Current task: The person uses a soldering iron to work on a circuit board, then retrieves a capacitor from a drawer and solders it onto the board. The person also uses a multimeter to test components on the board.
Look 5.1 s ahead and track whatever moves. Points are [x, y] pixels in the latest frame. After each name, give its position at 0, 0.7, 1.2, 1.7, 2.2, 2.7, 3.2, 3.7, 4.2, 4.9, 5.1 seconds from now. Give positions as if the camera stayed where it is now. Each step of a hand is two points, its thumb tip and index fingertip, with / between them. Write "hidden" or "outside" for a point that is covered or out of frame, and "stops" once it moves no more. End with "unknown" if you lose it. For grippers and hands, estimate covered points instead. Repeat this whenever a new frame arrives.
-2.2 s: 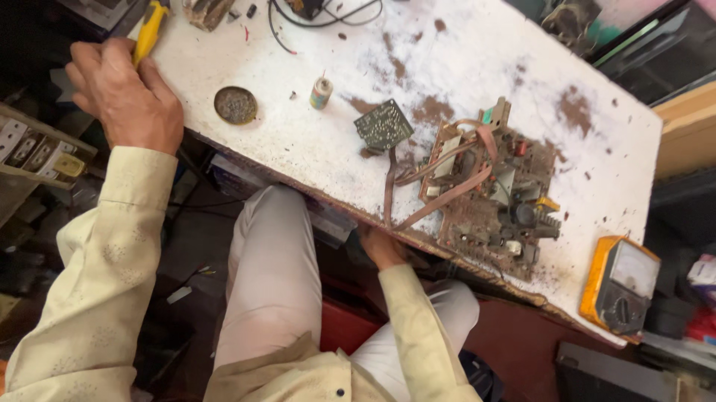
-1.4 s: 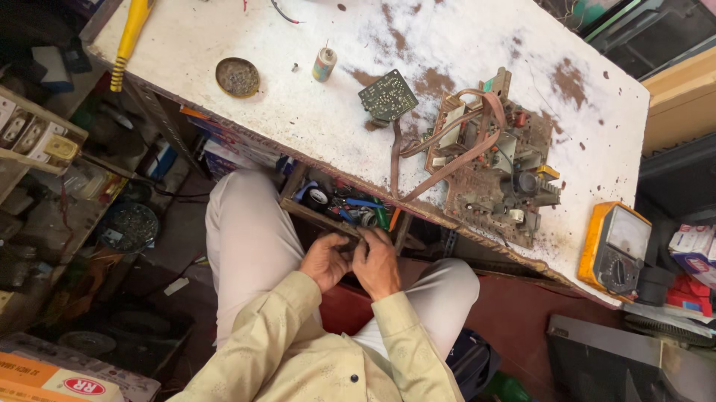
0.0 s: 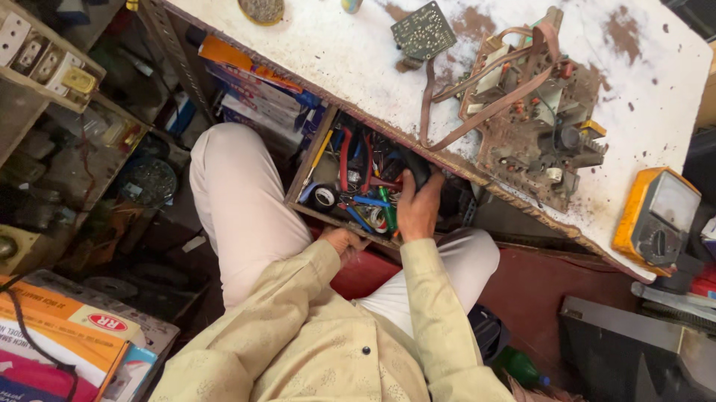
small yellow screwdriver: hidden hidden hidden hidden [464, 267] [632, 247] [617, 175] [623, 167] [615, 174] [626, 166] [621, 177]
left hand: [368, 239]/[372, 211] [361, 238]/[364, 221] [353, 237]/[352, 226] [361, 219]/[378, 205] [379, 127]/[386, 122] [419, 228]/[429, 214] [559, 201]/[598, 135] [542, 199]/[580, 128] stops
right hand: [408, 172]/[431, 163] [367, 216]/[368, 218] [358, 222]/[358, 221] [381, 207]/[392, 190] [460, 262]/[472, 251] [625, 248]/[635, 241] [612, 172]/[624, 164] [616, 159]/[627, 160] [606, 164]/[616, 169] [620, 157]/[626, 161] [613, 170]/[622, 173]

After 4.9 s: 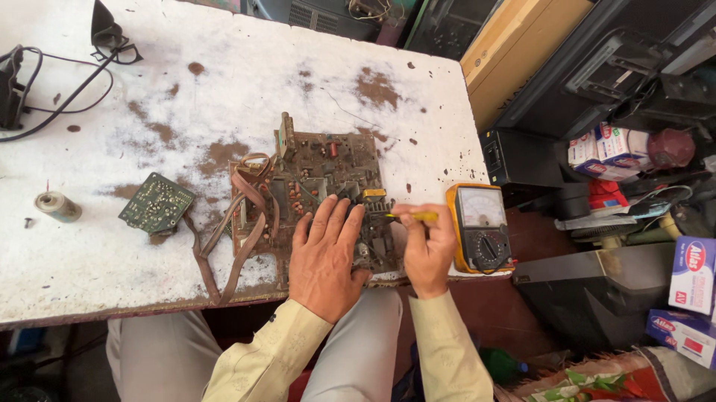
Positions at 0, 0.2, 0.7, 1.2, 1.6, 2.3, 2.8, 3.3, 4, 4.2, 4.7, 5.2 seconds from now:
wooden tool drawer: hidden hidden hidden hidden hidden hidden hidden hidden hidden hidden [199, 308] [195, 323]
small yellow screwdriver: [415, 217] [416, 228] [416, 222] [417, 225] [418, 222] [418, 214] [413, 225] [403, 221] [243, 367] [174, 388] [189, 380] [196, 366]
right hand: [406, 212]/[413, 212] [407, 225]/[416, 224] [407, 220]/[415, 212] [407, 223]/[414, 219] [410, 217]/[416, 217] [411, 209]/[415, 210] [403, 224]/[410, 218] [390, 218]/[399, 215] [242, 368]/[244, 343] [223, 280]/[236, 263] [210, 321]/[225, 302] [237, 317]/[236, 310]

